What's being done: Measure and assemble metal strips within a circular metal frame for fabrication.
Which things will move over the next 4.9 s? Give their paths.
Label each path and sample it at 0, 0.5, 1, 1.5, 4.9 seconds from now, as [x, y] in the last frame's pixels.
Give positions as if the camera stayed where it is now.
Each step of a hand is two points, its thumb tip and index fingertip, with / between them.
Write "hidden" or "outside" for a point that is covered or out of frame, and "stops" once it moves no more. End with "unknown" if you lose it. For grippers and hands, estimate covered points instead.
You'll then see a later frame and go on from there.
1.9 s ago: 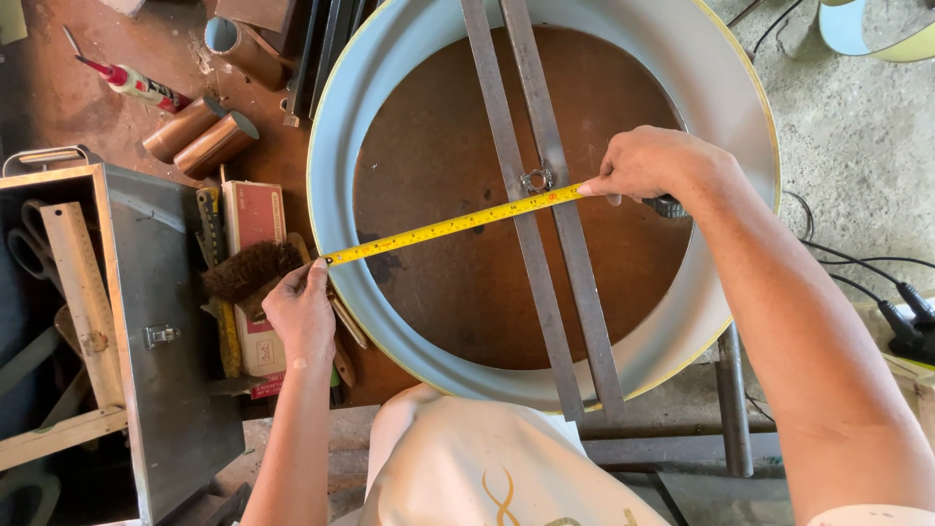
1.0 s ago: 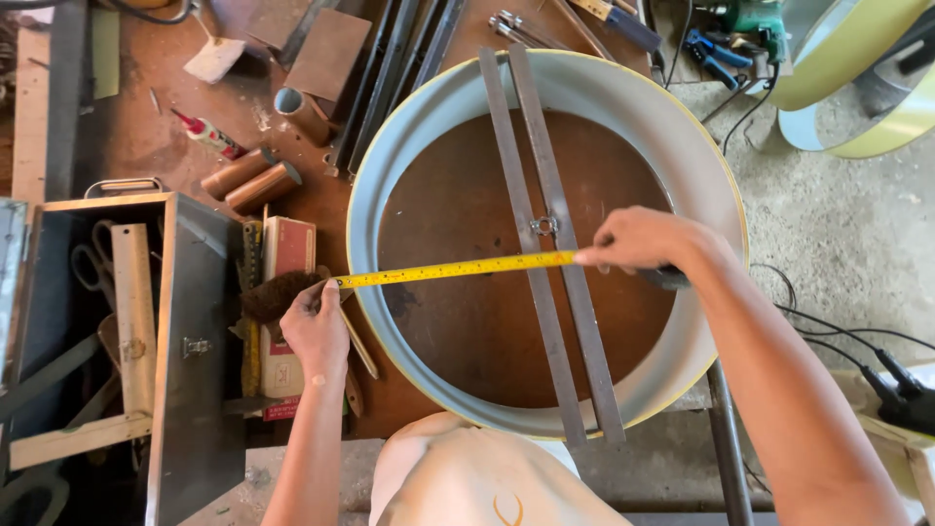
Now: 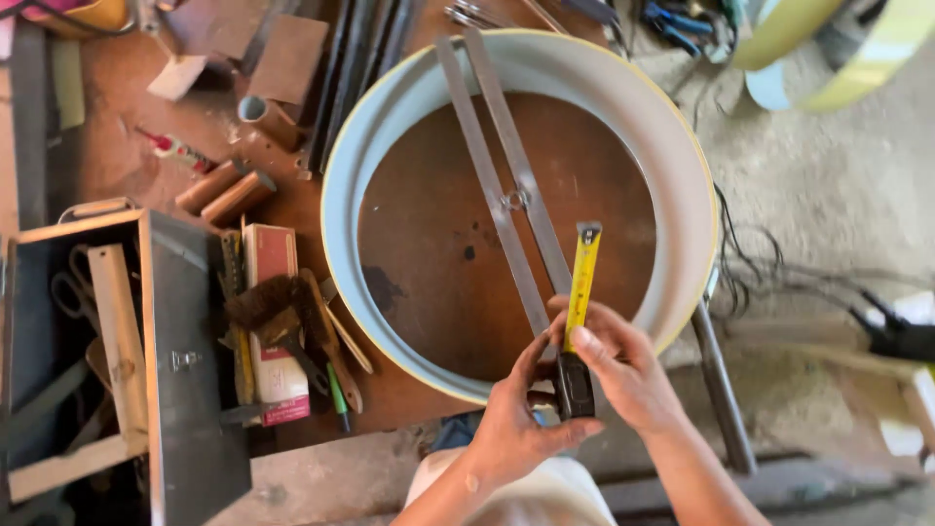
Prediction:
black tape measure with yellow blade: [574, 383] [647, 463] [697, 441] [771, 395] hidden
left hand: [597, 427]/[554, 328] [662, 520]/[632, 409] [710, 447]/[686, 413] [764, 379]/[752, 365] unknown
right hand: [575, 328]/[548, 317] [745, 428]/[725, 421] [811, 365]/[790, 368] [821, 324]/[809, 334] outside

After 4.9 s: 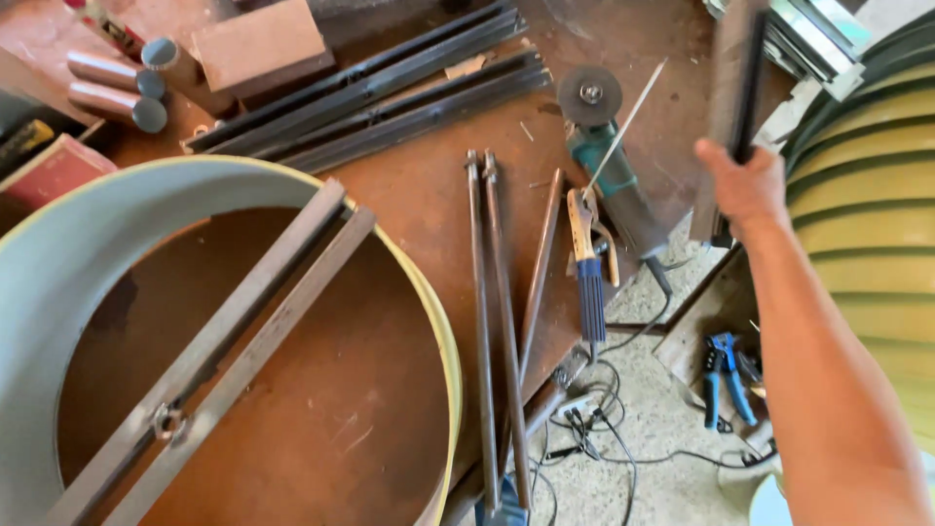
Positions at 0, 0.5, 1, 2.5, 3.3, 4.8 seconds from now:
bundle of short steel angle bars: [733, 102] [778, 429] outside outside outside outside
right hand: [699, 150]/[720, 163] [753, 396]/[765, 388] outside outside outside outside

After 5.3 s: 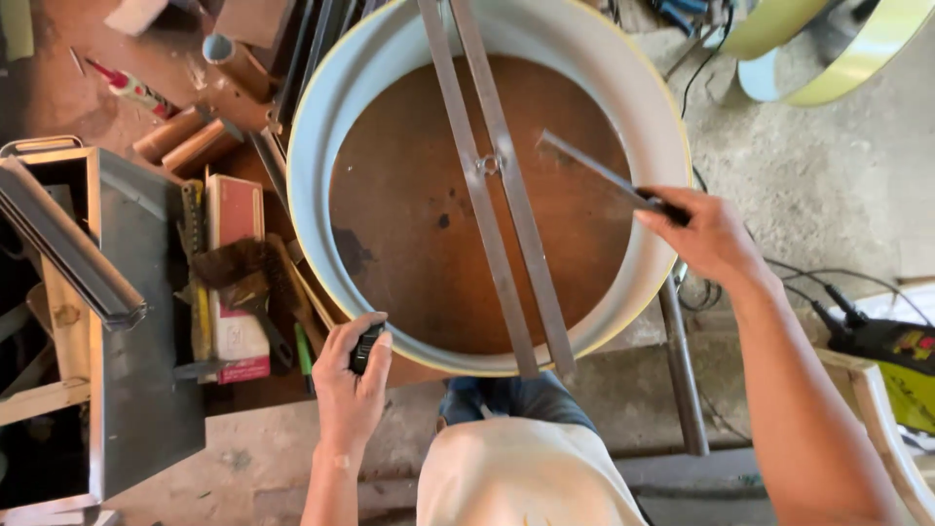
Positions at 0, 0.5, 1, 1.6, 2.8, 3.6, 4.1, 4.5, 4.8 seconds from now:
black tape measure with yellow blade: [365, 348] [422, 392] [437, 442] [441, 413] [450, 410] [446, 409] [462, 402] [445, 395] [404, 408]
short steel angle bar: [621, 183] [602, 156] [595, 142] [597, 148] [593, 143] [592, 145] [602, 141] [611, 140] [615, 137]
left hand: [382, 330]/[377, 310] [435, 376]/[421, 361] [445, 424]/[430, 412] [452, 398]/[436, 386] [460, 394]/[444, 381] [457, 392]/[440, 381] [472, 385]/[456, 375] [455, 378]/[442, 370] [420, 397]/[407, 384]
right hand: [647, 212]/[654, 185] [624, 175]/[623, 141] [617, 158]/[610, 135] [609, 159]/[604, 133] [599, 155]/[598, 131] [604, 155]/[602, 129] [617, 163]/[624, 112] [680, 195]/[703, 161] [621, 170]/[634, 129]

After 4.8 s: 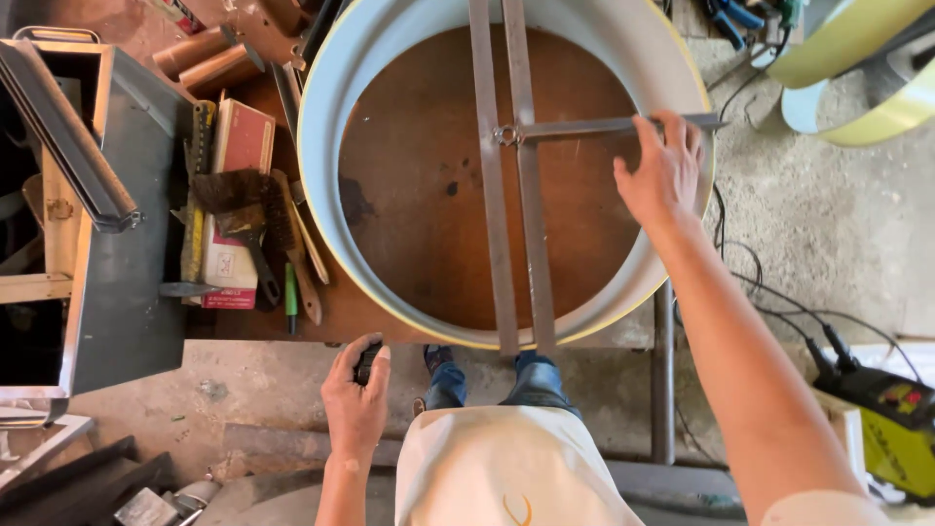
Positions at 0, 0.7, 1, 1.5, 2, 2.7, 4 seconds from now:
black tape measure with yellow blade: [367, 362] [346, 388] [340, 371] [286, 301] [435, 232] [426, 167] [581, 225]
short steel angle bar: [621, 127] [607, 131] [479, 176] [354, 206] [371, 203] stops
left hand: [383, 354]/[375, 340] [362, 376]/[353, 364] [351, 357]/[344, 344] [309, 299]/[300, 275] [452, 238]/[447, 203] [446, 168]/[443, 156] [435, 205]/[438, 209]
right hand: [622, 162]/[641, 121] [617, 156]/[631, 149] [470, 184]/[489, 174] [332, 222]/[339, 220] [544, 219]/[546, 206] [705, 136]/[717, 127] [548, 172]/[545, 192]

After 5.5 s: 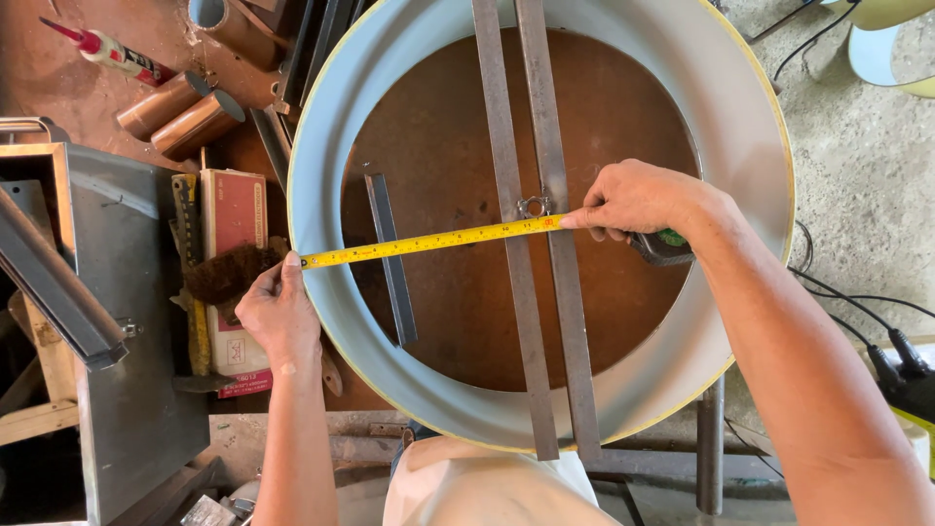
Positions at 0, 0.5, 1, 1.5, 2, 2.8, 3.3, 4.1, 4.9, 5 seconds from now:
black tape measure with yellow blade: [662, 244] [682, 279] [406, 345] [221, 443] [321, 375] [568, 372] [897, 295] outside [892, 153] [891, 150]
short steel angle bar: [390, 259] [390, 259] [390, 259] [405, 229] [414, 232] [400, 203] stops
left hand: [290, 254]/[293, 260] [268, 256]/[277, 257] [419, 353]/[395, 287] [225, 426]/[227, 396] [335, 375]/[328, 344] [546, 334]/[552, 319] [612, 237]/[595, 231] [578, 169]/[568, 157] [598, 180]/[567, 168] [596, 180]/[568, 167]
right hand: [562, 226]/[610, 241] [553, 275]/[585, 248] [412, 225]/[406, 230] [409, 257]/[419, 252] [421, 272]/[426, 268] [550, 411]/[559, 317] [853, 305]/[832, 249] [879, 183]/[884, 171] [857, 162]/[856, 156] [858, 160]/[857, 158]

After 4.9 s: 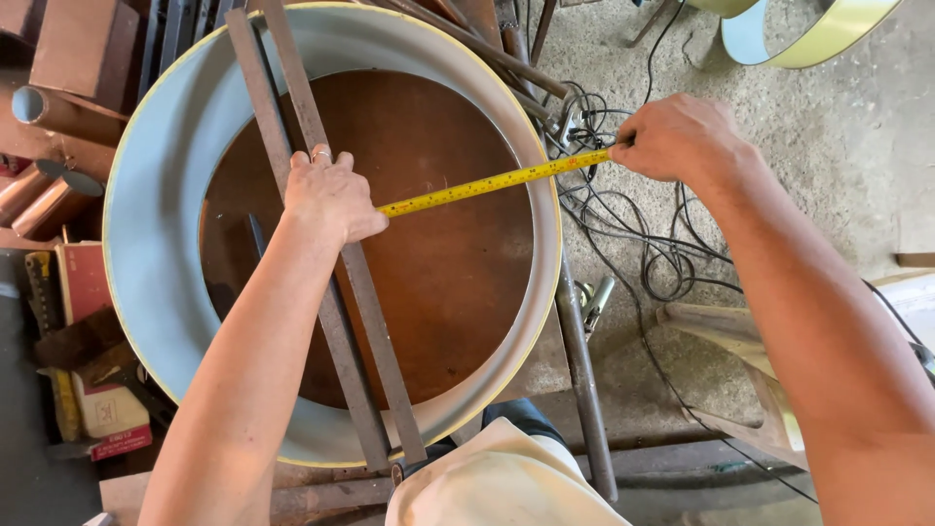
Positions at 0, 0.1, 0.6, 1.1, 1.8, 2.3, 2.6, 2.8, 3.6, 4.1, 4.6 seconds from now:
black tape measure with yellow blade: [628, 142] [626, 139] [608, 145] [599, 137] [601, 138] [613, 135] [629, 172] [645, 211] [213, 392] [232, 358] [223, 360]
short steel angle bar: [259, 241] [259, 241] [259, 241] [259, 241] [259, 241] [259, 241] [259, 241] [259, 241] [259, 241] [286, 263] [253, 308]
short steel angle bar: [50, 283] [50, 283] [50, 283] [50, 283] [50, 283] [50, 283] [50, 283] [50, 283] [50, 283] [50, 283] [81, 243]
left hand: [366, 218]/[344, 211] [365, 219]/[345, 210] [364, 215]/[343, 204] [369, 215]/[346, 211] [368, 212]/[347, 206] [364, 202]/[356, 182] [252, 177]/[227, 117] [121, 232]/[71, 187] [174, 424]/[129, 402] [152, 335]/[154, 328] [133, 240]/[146, 248]
right hand: [614, 154]/[623, 146] [612, 153]/[623, 148] [594, 150]/[623, 149] [589, 148]/[629, 145] [595, 149]/[627, 139] [602, 142]/[641, 138] unknown

